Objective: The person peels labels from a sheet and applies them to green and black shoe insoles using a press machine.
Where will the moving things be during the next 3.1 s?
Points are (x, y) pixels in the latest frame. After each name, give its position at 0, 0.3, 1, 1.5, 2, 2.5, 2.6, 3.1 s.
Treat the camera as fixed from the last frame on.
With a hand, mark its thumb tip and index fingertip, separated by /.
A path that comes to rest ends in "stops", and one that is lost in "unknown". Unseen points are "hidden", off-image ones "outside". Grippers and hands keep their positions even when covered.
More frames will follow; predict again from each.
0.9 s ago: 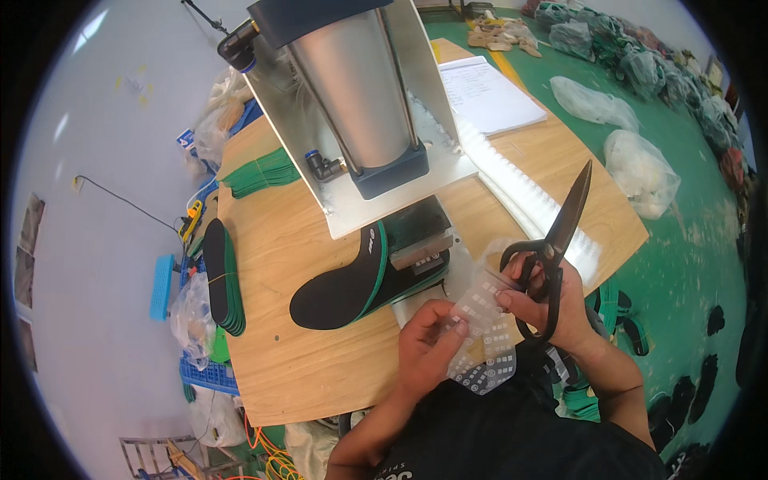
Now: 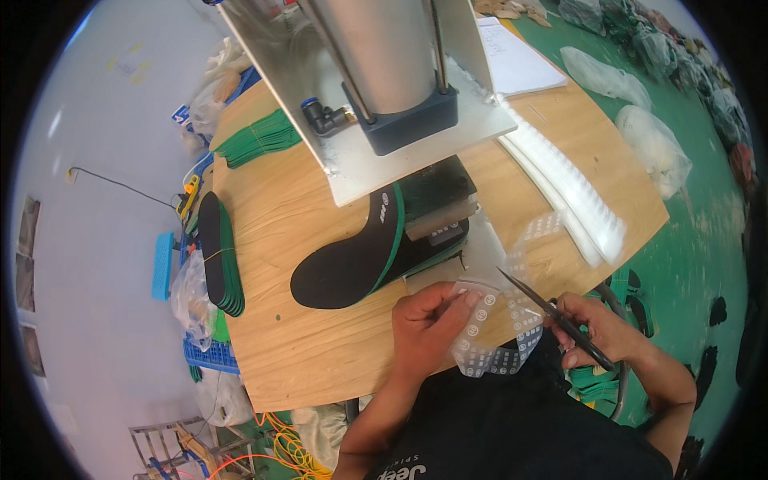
black scissors: (560, 319) (548, 320) (547, 316) (550, 320) (627, 198) (586, 148) stops
translucent label strip: (494, 336) (500, 331) (508, 331) (513, 332) (522, 323) (541, 364) (533, 360) (470, 301)
left hand: (471, 299)/(475, 288) (489, 298)/(491, 295) (494, 300)/(497, 299) (500, 305)/(497, 310) (515, 308)/(512, 302) (529, 364)/(541, 356) (512, 355)/(522, 346) (378, 307)/(332, 252)
right hand: (556, 369)/(555, 325) (552, 376)/(554, 332) (547, 371)/(561, 331) (545, 374)/(564, 334) (608, 220)/(623, 223) (604, 167)/(607, 156) (600, 166)/(605, 149) (484, 310)/(484, 299)

